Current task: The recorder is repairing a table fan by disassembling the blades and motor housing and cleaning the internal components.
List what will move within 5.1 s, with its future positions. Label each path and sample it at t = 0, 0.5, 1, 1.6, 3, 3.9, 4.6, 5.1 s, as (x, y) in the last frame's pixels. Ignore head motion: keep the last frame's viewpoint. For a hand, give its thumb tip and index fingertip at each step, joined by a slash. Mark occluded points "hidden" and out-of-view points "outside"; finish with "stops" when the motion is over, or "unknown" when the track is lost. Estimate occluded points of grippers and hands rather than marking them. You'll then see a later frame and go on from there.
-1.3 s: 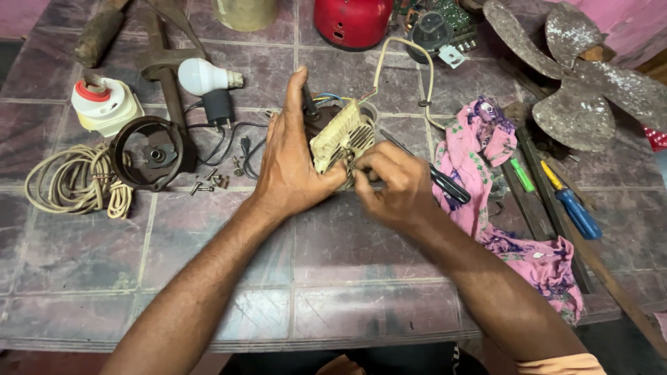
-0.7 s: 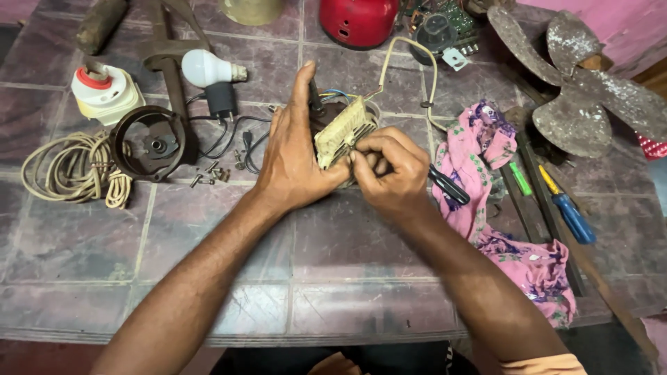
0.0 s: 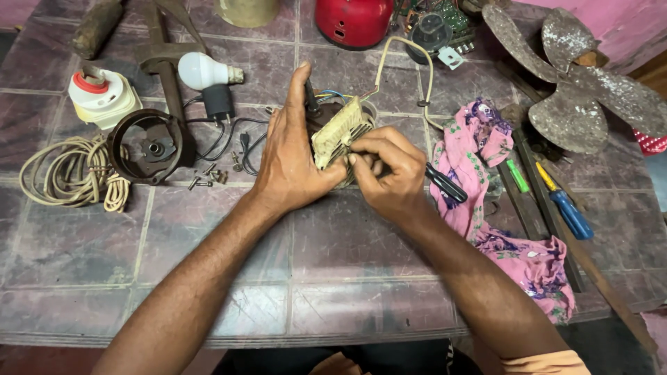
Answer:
cream plastic slotted motor cover: (343, 135) (343, 136) (343, 136) (343, 136) (338, 137) (355, 153) stops
dark metal fan motor with wires: (322, 115) (323, 115) (322, 115) (323, 114) (295, 124) (321, 137) stops
left hand: (345, 157)/(299, 64) (343, 157)/(299, 65) (346, 158)/(299, 65) (348, 154)/(293, 64) (333, 145)/(326, 122) (355, 173)/(348, 155) stops
right hand: (354, 151)/(355, 145) (353, 150)/(356, 149) (354, 152)/(356, 148) (356, 151)/(357, 146) (361, 160)/(368, 154) (367, 159)/(376, 158) (364, 163)/(377, 154) (367, 160)/(375, 161)

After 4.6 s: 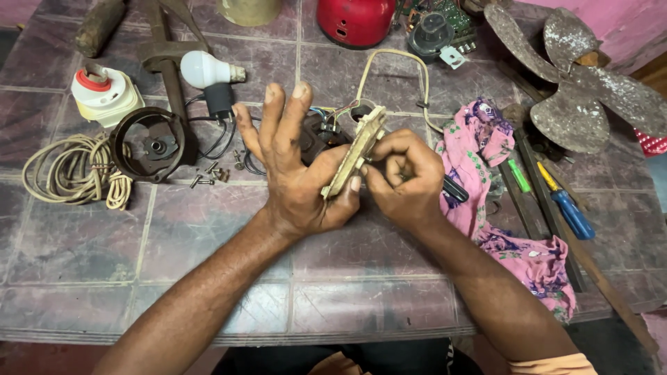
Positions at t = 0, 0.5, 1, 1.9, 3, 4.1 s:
cream plastic slotted motor cover: (355, 152) (355, 152) (376, 155) (405, 144) (393, 194) (417, 180)
left hand: (358, 176)/(349, 157) (358, 175)/(349, 157) (375, 186)/(371, 155) (386, 216)/(363, 108) (362, 184)/(337, 97) (387, 188)/(393, 150)
right hand: (365, 164)/(379, 155) (369, 161)/(376, 162) (430, 128)/(403, 135) (462, 133)/(444, 126) (428, 214)/(426, 208) (468, 161)/(463, 169)

